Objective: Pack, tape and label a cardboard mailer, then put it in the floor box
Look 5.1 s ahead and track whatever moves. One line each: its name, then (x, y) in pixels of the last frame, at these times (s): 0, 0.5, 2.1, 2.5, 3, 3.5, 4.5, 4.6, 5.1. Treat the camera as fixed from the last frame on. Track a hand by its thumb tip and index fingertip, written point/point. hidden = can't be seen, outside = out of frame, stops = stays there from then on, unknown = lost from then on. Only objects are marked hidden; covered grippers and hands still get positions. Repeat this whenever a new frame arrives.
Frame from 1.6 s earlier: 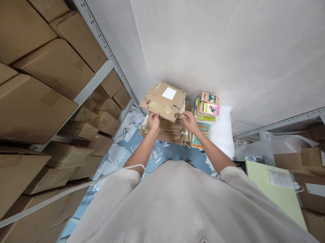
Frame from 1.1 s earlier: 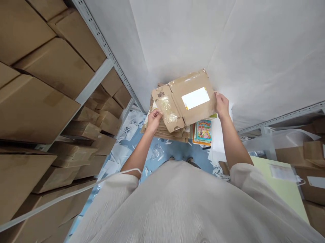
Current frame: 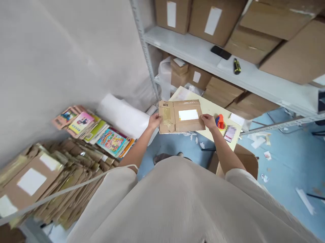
small brown cardboard mailer with white label: (181, 116) (194, 116) (202, 99) (201, 98) (202, 101) (203, 102) (202, 104) stops
left hand: (163, 117)/(162, 116) (179, 113)/(180, 111) (187, 89)/(186, 92) (192, 87)/(190, 91) (194, 94)/(193, 94) (190, 98)/(194, 97) (193, 101)/(195, 98) (193, 103)/(195, 99) (193, 104)/(196, 103)
right hand: (200, 115)/(200, 117) (209, 124)/(209, 124) (219, 104)/(215, 107) (221, 101)/(214, 104) (216, 104)/(213, 109) (214, 105)/(213, 108) (209, 107)/(212, 105) (208, 108)/(212, 105) (206, 113)/(210, 109)

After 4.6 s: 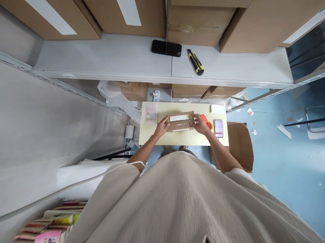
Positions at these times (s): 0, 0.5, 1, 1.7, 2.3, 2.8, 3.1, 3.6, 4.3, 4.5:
orange and blue tape dispenser: (206, 122) (206, 122) (209, 121) (210, 112) (186, 121) (191, 122) (195, 121) (194, 122) (183, 121) (178, 120)
left hand: (169, 123)/(169, 116) (171, 126)/(173, 121) (172, 126)/(173, 122) (172, 126)/(174, 121) (172, 127)/(175, 122) (172, 127)/(174, 122) (175, 119)/(175, 116) (180, 120)/(175, 114) (158, 121)/(151, 118) (159, 122)/(152, 119)
right hand: (189, 124)/(191, 115) (189, 128)/(190, 119) (200, 125)/(202, 125) (208, 118)/(206, 118) (192, 123)/(191, 122) (193, 129)/(193, 121) (194, 129)/(195, 122) (193, 130)/(192, 120) (194, 126)/(193, 119) (193, 125)/(191, 118)

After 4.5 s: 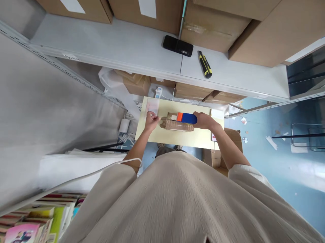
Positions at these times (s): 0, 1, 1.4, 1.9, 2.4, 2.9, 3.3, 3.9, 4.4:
orange and blue tape dispenser: (186, 118) (183, 119) (183, 120) (190, 122) (209, 125) (212, 126) (203, 124) (197, 125) (207, 128)
left hand: (160, 119)/(153, 115) (165, 120)/(166, 117) (174, 131)/(175, 113) (172, 130)/(174, 113) (170, 130)/(173, 114) (169, 129)/(171, 113) (171, 129)/(172, 113) stops
right hand: (194, 126)/(193, 119) (191, 125)/(190, 119) (188, 126)/(188, 118) (195, 129)/(194, 121) (217, 131)/(214, 126) (220, 131)/(216, 126) (208, 130)/(205, 124) (200, 130)/(198, 124) (207, 123)/(206, 128)

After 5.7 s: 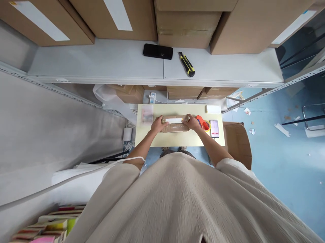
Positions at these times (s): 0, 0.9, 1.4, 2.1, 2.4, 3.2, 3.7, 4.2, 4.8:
small brown cardboard mailer with white label: (175, 124) (176, 122) (176, 122) (176, 118) (175, 117) (176, 115) (176, 115) (175, 116) (174, 118)
left hand: (168, 122)/(163, 116) (167, 128)/(165, 127) (168, 121)/(165, 116) (165, 130)/(166, 127) (167, 120)/(171, 118) (167, 119)/(167, 109) (167, 123)/(168, 122) (165, 128)/(167, 124) (152, 116)/(153, 111)
right hand: (182, 120)/(187, 115) (186, 127)/(188, 125) (185, 116)/(190, 118) (189, 123)/(191, 123) (182, 119)/(179, 115) (185, 116)/(184, 107) (182, 112)/(184, 103) (182, 126)/(181, 108) (182, 127)/(182, 108)

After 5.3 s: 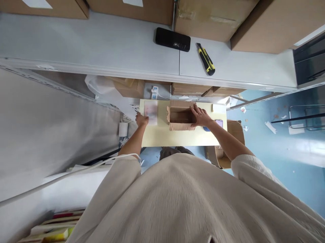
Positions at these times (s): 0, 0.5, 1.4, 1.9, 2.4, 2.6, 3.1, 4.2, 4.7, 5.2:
pinkish item in bubble wrap: (150, 112) (161, 110) (184, 107) (182, 112) (181, 117) (181, 117) (181, 117) hidden hidden hidden
right hand: (190, 126)/(191, 106) (190, 127)/(190, 106) (189, 125)/(193, 105) (191, 124)/(198, 106) (205, 115)/(202, 112) (200, 117)/(198, 111) (194, 119)/(192, 115) (194, 118)/(193, 111) stops

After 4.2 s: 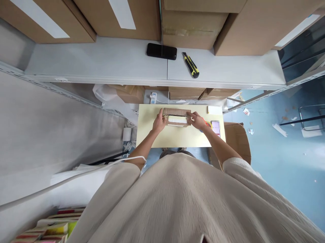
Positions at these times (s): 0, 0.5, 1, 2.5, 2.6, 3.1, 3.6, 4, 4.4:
small brown cardboard mailer with white label: (177, 117) (177, 118) (176, 118) (178, 118) (178, 118) (178, 121) (176, 120) (179, 124) (179, 124)
orange and blue tape dispenser: (207, 125) (207, 125) (207, 125) (202, 113) (201, 111) (180, 113) (188, 113) (186, 115) (184, 115)
left hand: (165, 118)/(162, 109) (169, 121)/(168, 113) (164, 114)/(164, 111) (166, 119)/(167, 111) (167, 119)/(167, 110) (166, 122)/(168, 113) (161, 118)/(163, 112) (177, 114)/(178, 109) (176, 114)/(177, 109)
right hand: (188, 119)/(187, 112) (187, 119)/(186, 113) (187, 119)/(186, 112) (208, 117)/(206, 117) (207, 114)/(205, 114) (183, 121)/(185, 113) (189, 121)/(191, 113) (190, 122)/(190, 114) (189, 122)/(189, 115)

